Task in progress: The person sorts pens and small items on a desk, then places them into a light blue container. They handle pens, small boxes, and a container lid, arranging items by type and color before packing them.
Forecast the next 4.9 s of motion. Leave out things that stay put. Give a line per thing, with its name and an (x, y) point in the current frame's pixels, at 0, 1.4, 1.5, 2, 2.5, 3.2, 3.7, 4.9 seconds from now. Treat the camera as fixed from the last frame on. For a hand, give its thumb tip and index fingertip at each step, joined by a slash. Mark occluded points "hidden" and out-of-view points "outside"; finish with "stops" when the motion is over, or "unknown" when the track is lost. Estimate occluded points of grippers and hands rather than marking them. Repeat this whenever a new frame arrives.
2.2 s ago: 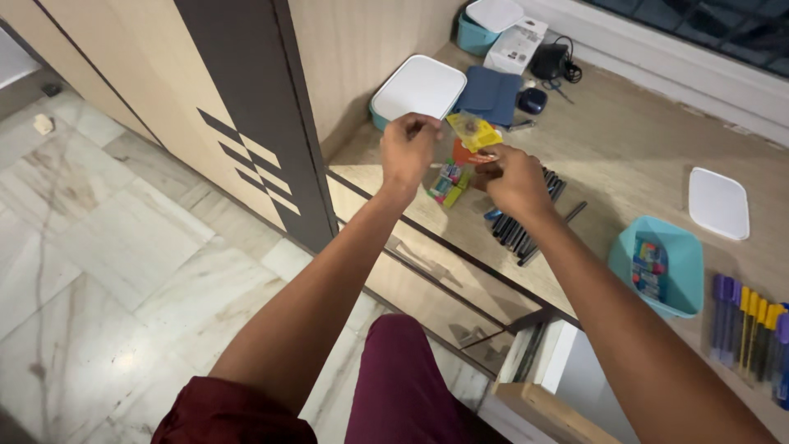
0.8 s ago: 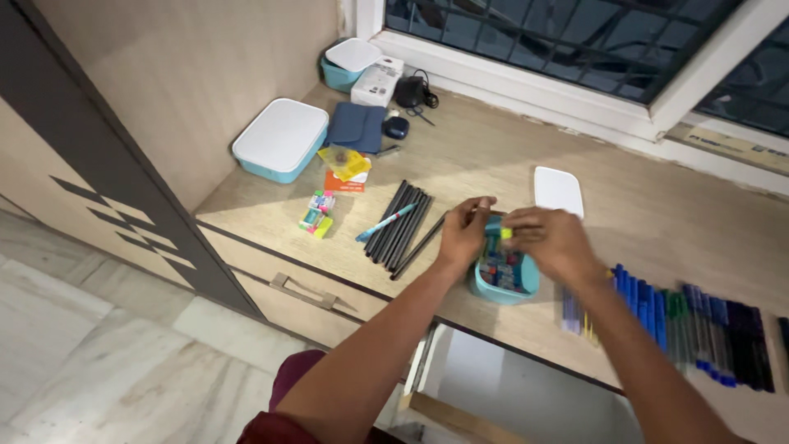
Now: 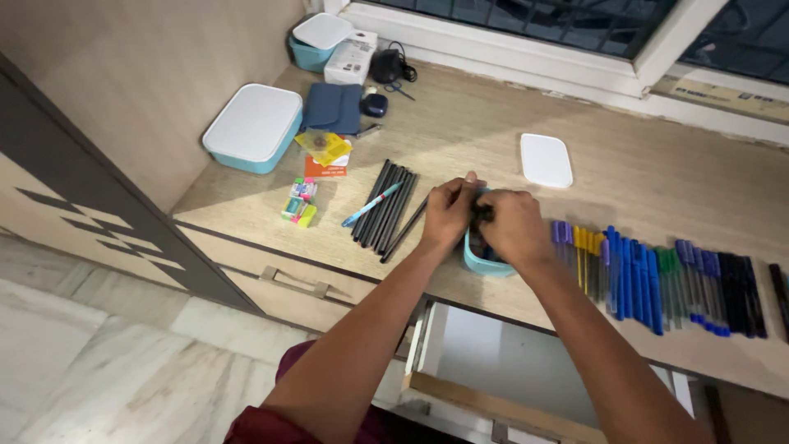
yellow-green eraser: (307, 216) (307, 216) (307, 216) (307, 216) (307, 216) (325, 188) (442, 150) (475, 213)
left hand: (472, 175)/(485, 189) (477, 177)/(486, 191) (478, 176)/(485, 190) (317, 112)/(334, 133) (234, 149)/(244, 168) (239, 152)/(249, 166) (374, 140)/(376, 161) (463, 177)/(480, 186)
right hand: (486, 220)/(478, 203) (488, 226)/(479, 217) (489, 224)/(481, 215) (433, 170)/(433, 166) (303, 201)/(307, 182) (310, 203)/(308, 164) (434, 165)/(445, 134) (495, 220)/(487, 203)

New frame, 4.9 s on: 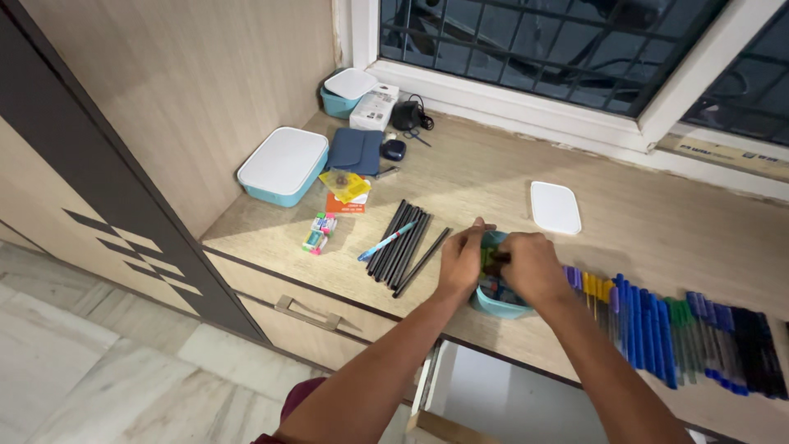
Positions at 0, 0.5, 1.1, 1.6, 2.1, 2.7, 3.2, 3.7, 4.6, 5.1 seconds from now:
pink eraser in printed sleeve: (327, 223) (327, 223) (327, 223) (327, 223) (327, 223) (327, 223) (334, 205) (403, 197) (513, 257) (504, 260)
left hand: (479, 222)/(495, 231) (478, 224)/(494, 231) (476, 222)/(491, 229) (477, 218)/(487, 225) (357, 171)/(376, 189) (301, 201)/(304, 200) (303, 206)/(304, 202) (341, 193)/(345, 187) (478, 222)/(489, 225) (481, 229)/(492, 233)
right hand: (509, 264)/(501, 248) (511, 265)/(499, 256) (509, 265)/(498, 253) (504, 266)/(500, 257) (468, 230)/(474, 230) (326, 230)/(324, 210) (326, 216)/(318, 195) (401, 197)/(391, 187) (517, 270)/(513, 244) (514, 269)/(505, 252)

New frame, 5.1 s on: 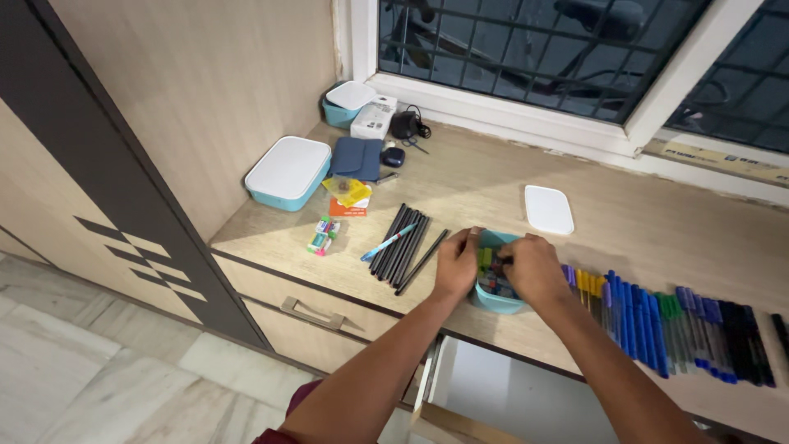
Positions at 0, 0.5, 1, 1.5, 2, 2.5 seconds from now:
left hand: (476, 229)/(487, 234) (474, 229)/(486, 235) (472, 228)/(483, 233) (470, 213)/(479, 219) (335, 182)/(348, 185) (290, 204)/(295, 208)
right hand: (508, 268)/(500, 251) (508, 264)/(498, 261) (505, 265)/(498, 256) (499, 234)/(489, 227) (393, 235)/(391, 225) (308, 250)/(310, 218)

